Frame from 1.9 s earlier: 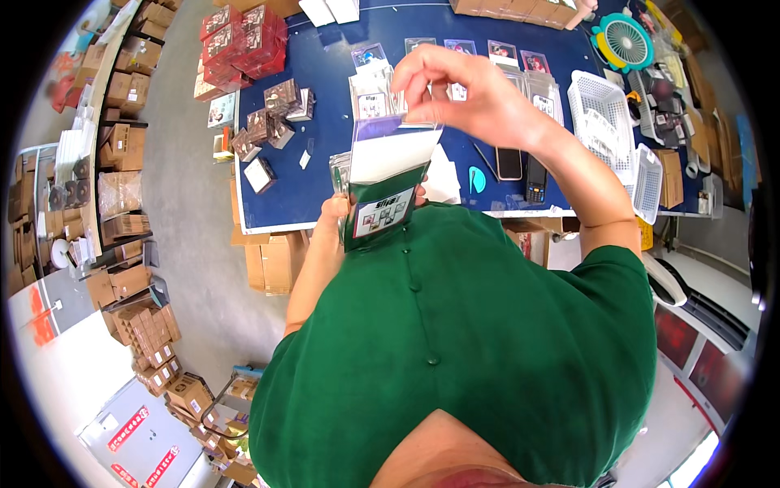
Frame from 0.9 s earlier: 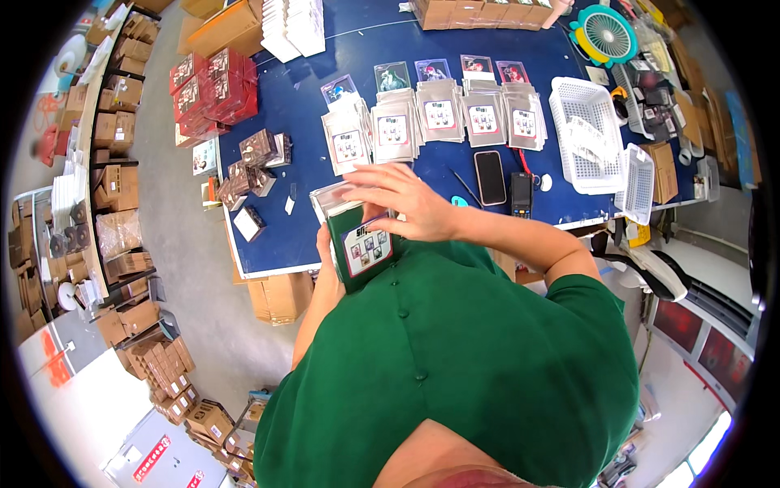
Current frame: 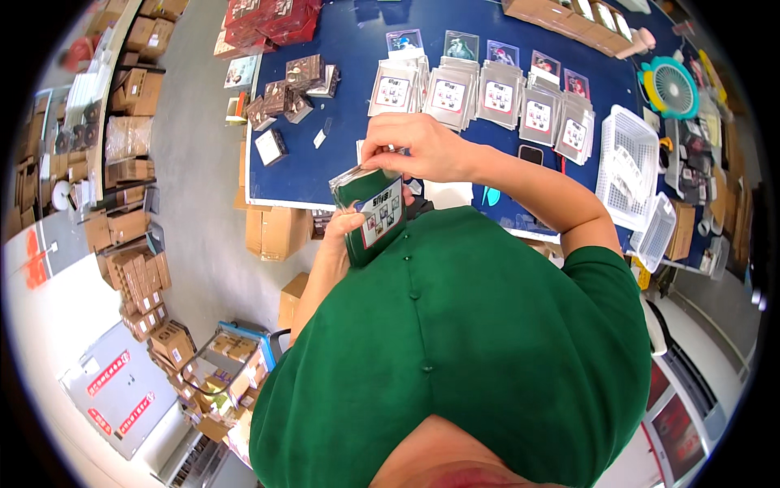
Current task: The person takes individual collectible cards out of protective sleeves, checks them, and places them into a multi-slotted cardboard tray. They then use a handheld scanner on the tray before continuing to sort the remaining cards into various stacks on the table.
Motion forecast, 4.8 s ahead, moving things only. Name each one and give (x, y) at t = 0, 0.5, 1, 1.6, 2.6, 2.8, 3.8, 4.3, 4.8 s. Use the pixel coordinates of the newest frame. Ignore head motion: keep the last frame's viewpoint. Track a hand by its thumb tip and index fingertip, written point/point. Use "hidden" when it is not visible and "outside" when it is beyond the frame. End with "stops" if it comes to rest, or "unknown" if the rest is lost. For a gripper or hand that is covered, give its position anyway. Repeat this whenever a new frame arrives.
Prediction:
stack of silver card sleeves: (373, 215) (372, 239) (374, 239) (381, 231) (381, 229) (390, 220) (383, 230) (385, 234) (387, 239)
left hand: (360, 215)/(390, 170) (358, 252)/(399, 180) (358, 257)/(400, 172) (364, 247)/(406, 169) (365, 238)/(413, 175) (355, 226)/(423, 177) (370, 258)/(415, 175) (377, 264)/(413, 182) (370, 281)/(410, 189)
right hand: (376, 164)/(375, 161) (400, 216)/(397, 211) (403, 220)/(402, 216) (419, 219)/(415, 214) (408, 203)/(411, 196) (415, 182)/(416, 178) (429, 204)/(438, 198) (423, 218)/(432, 212) (448, 223)/(450, 213)

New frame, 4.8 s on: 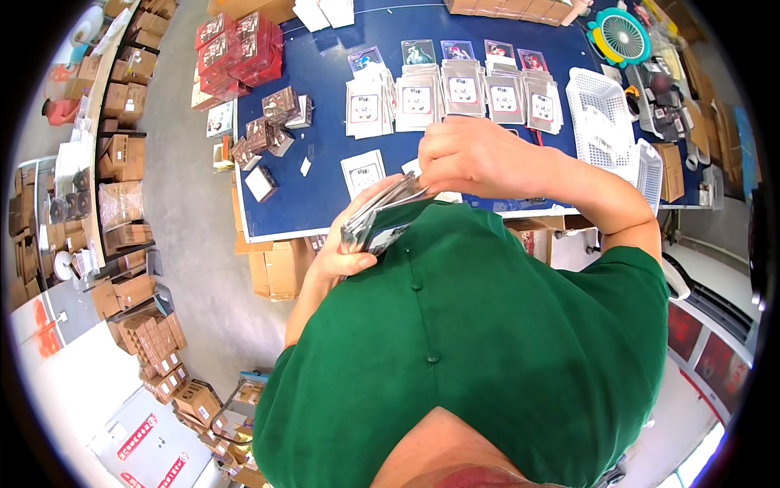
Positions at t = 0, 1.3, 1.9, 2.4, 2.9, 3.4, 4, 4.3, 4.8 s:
stack of silver card sleeves: (383, 222) (385, 199) (399, 196) (413, 183) (381, 184) (364, 183) (392, 202) (382, 223) (398, 234)
silver card sleeve with printed label: hidden (389, 201) (402, 197) (416, 186) (395, 190) (461, 99) (463, 91) stops
purple character card: hidden (382, 126) (403, 138) (441, 80) hidden hidden hidden hidden hidden
left hand: (374, 262)/(395, 176) (361, 213)/(409, 159) (376, 212)/(422, 148) (386, 196)/(439, 148) (335, 161)/(383, 147) (339, 171)/(374, 155) (380, 200)/(395, 144) (370, 232)/(398, 172) (385, 239)/(417, 168)
right hand: (435, 192)/(435, 184) (414, 154)/(399, 123) (433, 154)/(434, 144) (467, 61)/(451, 44) (418, 160)/(404, 144) (468, 80)/(466, 72) (411, 158)/(406, 156) (408, 178)/(394, 178) (429, 203)/(434, 196)

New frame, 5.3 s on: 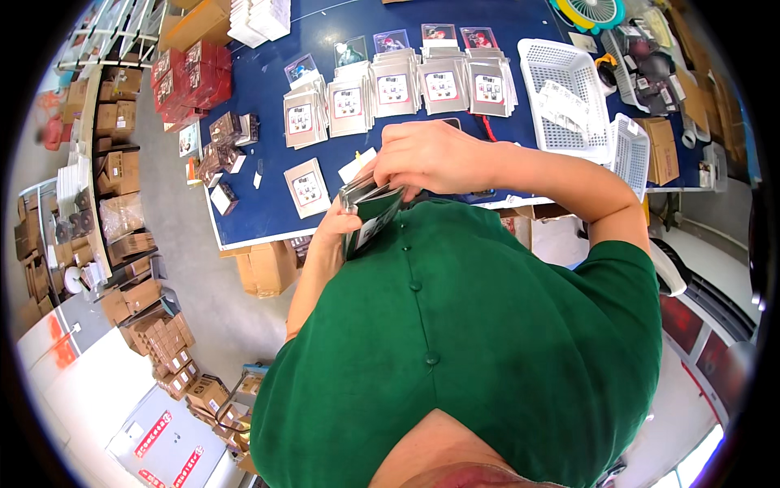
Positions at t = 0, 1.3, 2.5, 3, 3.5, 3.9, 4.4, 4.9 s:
stack of silver card sleeves: (372, 215) (394, 197) (392, 215) (365, 254) (372, 238) (403, 180) (387, 165) (392, 204)
silver card sleeve with printed label: hidden (385, 203) (443, 88) stops
silver card sleeve with printed label: hidden hidden hidden hidden (373, 240) (411, 180) (488, 88) (491, 83)
left hand: (358, 221)/(390, 158) (349, 175)/(414, 138) (379, 211)/(399, 156) (351, 268)/(374, 190) (342, 242)/(392, 173) (359, 143)/(409, 125) (356, 141)/(390, 127) (375, 210)/(398, 153)
right hand: (398, 185)/(390, 180) (419, 111)/(409, 82) (398, 167)/(395, 166) (382, 222)/(376, 216) (393, 120)/(394, 118) (425, 142)/(418, 129) (482, 67)/(480, 59) (393, 161)/(390, 162)

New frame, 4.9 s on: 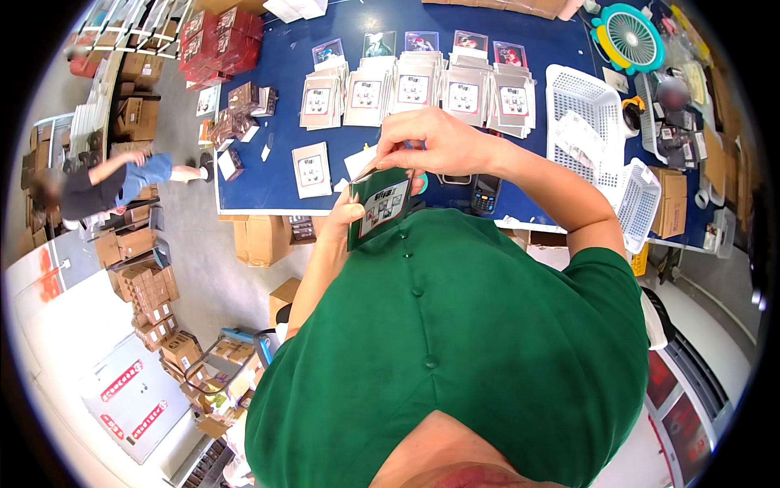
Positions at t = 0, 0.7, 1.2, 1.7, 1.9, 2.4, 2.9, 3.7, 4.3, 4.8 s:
stack of silver card sleeves: (381, 205) (317, 266) (339, 253) (386, 224) (393, 216) (388, 224) (363, 236) (376, 192) (337, 142) (313, 99)
left hand: (361, 209)/(399, 156) (300, 274)/(352, 200) (314, 261)/(375, 190) (361, 229)/(404, 165) (369, 224)/(409, 161) (356, 238)/(410, 170) (340, 248)/(386, 178) (329, 157)/(409, 149) (301, 163)/(317, 157) (314, 176)/(311, 175)
right hand: (387, 164)/(385, 164) (332, 231)/(323, 234) (356, 218)/(351, 219) (414, 198)/(400, 192) (424, 180)/(404, 180) (418, 193)/(401, 194) (384, 212)/(379, 206) (403, 99)/(385, 89) (353, 141)/(357, 144) (340, 165)/(348, 163)

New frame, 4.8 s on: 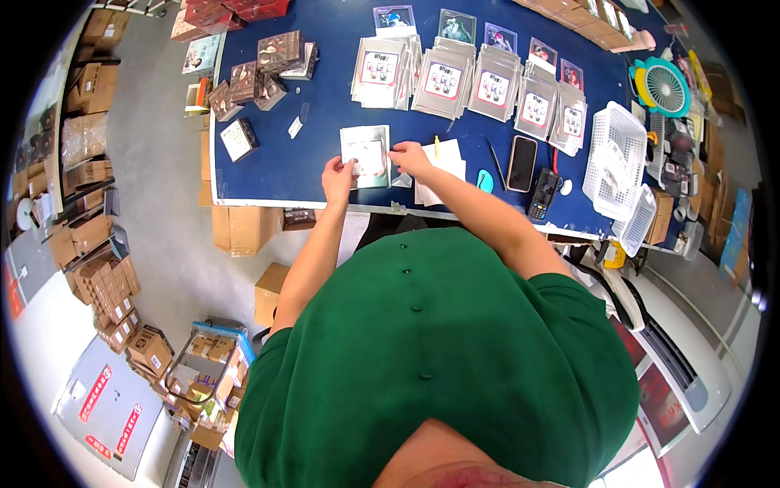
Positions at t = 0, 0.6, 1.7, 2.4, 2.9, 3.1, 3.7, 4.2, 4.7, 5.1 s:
second stack of silver card sleeves: (366, 156) (359, 181) (422, 229) (419, 260) (424, 280) (428, 265) (422, 206) (401, 188) (429, 249) (406, 268)
silver card sleeve with printed label: hidden hidden hidden hidden (425, 274) (428, 261) (439, 218) (450, 87) stops
dark green character card: hidden hidden hidden hidden (474, 214) (461, 201) hidden hidden hidden hidden
left hand: (352, 160)/(342, 158) (317, 159)/(383, 136) (404, 219)/(443, 167) (407, 296)/(434, 196) (404, 294)/(467, 204) (404, 268)/(460, 187) (380, 163)/(432, 149) (361, 158)/(418, 141) (431, 267)/(448, 184) (405, 298)/(433, 191)
right hand: (386, 151)/(391, 149) (383, 181)/(377, 190) (475, 191)/(468, 180) (485, 256)/(477, 245) (495, 203)/(496, 196) (468, 209)/(477, 168) (477, 194)/(472, 164) (448, 69)/(450, 52) (467, 209)/(466, 206) (460, 259)/(457, 256)

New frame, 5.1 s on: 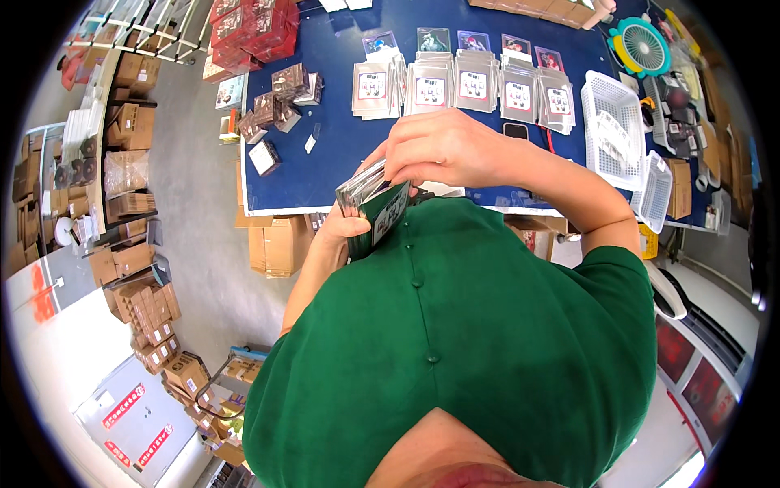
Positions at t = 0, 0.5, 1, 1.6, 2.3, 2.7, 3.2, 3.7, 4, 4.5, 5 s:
second stack of silver card sleeves: (374, 210) (387, 208) (417, 183) (439, 151) (422, 144) (442, 152) (411, 180) (402, 190) (410, 193) (414, 190) (418, 188)
silver card sleeve with printed label: hidden (394, 209) (427, 181) (467, 143) (557, 107) stops
red character card: hidden (405, 130) (435, 115) hidden hidden hidden hidden hidden hidden hidden hidden
left hand: (367, 226)/(396, 150) (361, 212)/(421, 154) (382, 170)/(442, 138) (409, 117)/(445, 114) (397, 122)/(427, 112) (440, 142)/(452, 116) (387, 175)/(434, 144) (387, 197)/(431, 129) (393, 196)/(437, 139) unknown
right hand: (403, 179)/(400, 177) (417, 118)/(415, 110) (441, 133)/(427, 78) (460, 131)/(439, 86) (552, 91)/(549, 84) (466, 103)/(459, 100) (439, 149)/(438, 149) (427, 157)/(429, 159) (440, 167)/(431, 167) (452, 155)/(445, 164) (458, 156)/(448, 154)

